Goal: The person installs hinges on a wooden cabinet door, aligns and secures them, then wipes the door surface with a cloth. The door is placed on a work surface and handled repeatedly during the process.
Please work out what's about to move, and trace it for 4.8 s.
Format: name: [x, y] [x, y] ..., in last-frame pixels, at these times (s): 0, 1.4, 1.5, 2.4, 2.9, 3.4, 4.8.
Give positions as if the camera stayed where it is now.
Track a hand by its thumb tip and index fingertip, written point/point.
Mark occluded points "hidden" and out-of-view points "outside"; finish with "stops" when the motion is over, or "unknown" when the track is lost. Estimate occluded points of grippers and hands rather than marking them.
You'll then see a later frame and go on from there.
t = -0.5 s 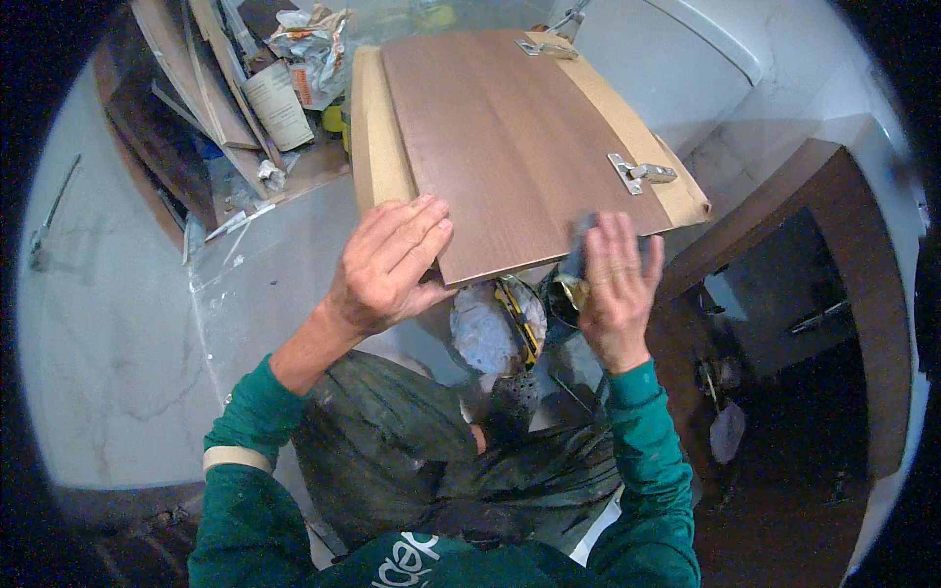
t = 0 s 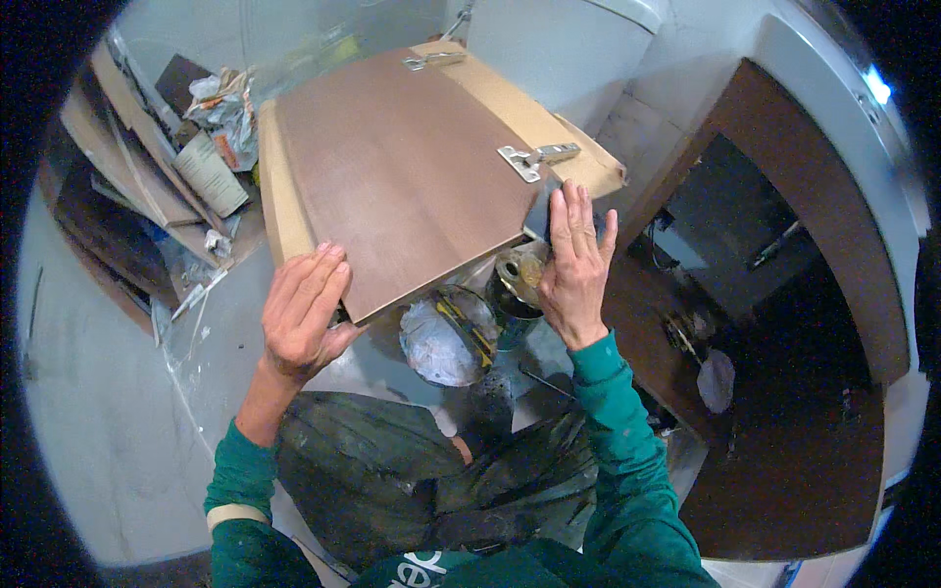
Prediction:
dark gray sanding block: [548, 215] [430, 330] [430, 329] [456, 339] stops
roll of masking tape: [704, 323] [704, 323] [704, 323] [704, 323] [699, 314] [722, 336] [666, 416]
left hand: [365, 309]/[343, 263] [512, 189]/[483, 176] [512, 184]/[484, 171] [331, 291]/[320, 251] [308, 296]/[312, 259] [279, 269]/[290, 244] unknown
right hand: [548, 253]/[544, 197] [424, 355]/[423, 321] [423, 358]/[423, 324] [699, 325]/[706, 317] [688, 321]/[695, 312] [709, 338]/[715, 337] [639, 396]/[630, 395]

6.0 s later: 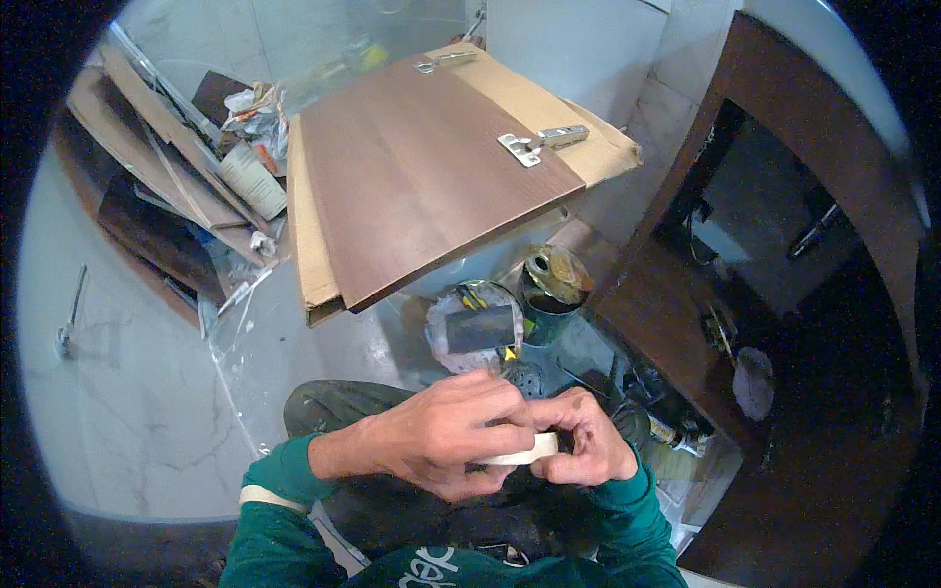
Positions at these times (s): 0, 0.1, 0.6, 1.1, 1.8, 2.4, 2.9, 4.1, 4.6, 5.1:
roll of masking tape: [519, 448] [504, 456] [493, 455] [473, 459] [484, 501] [453, 507] [467, 514] [508, 496] [501, 495] [501, 465]
left hand: [499, 467]/[520, 449] [491, 472]/[504, 451] [488, 462]/[480, 446] [474, 465]/[482, 440] [465, 494]/[467, 484] [444, 509]/[442, 494] [454, 522]/[451, 509] [477, 502]/[483, 489] [471, 508]/[483, 488] [477, 451]/[483, 441]
right hand: [537, 469]/[513, 445] [530, 474]/[498, 450] [519, 463]/[481, 451] [516, 453]/[477, 444] [521, 481]/[497, 483] [489, 500]/[485, 498] [488, 502]/[468, 506] [511, 490]/[496, 488] [501, 487]/[488, 484] [525, 433]/[485, 431]

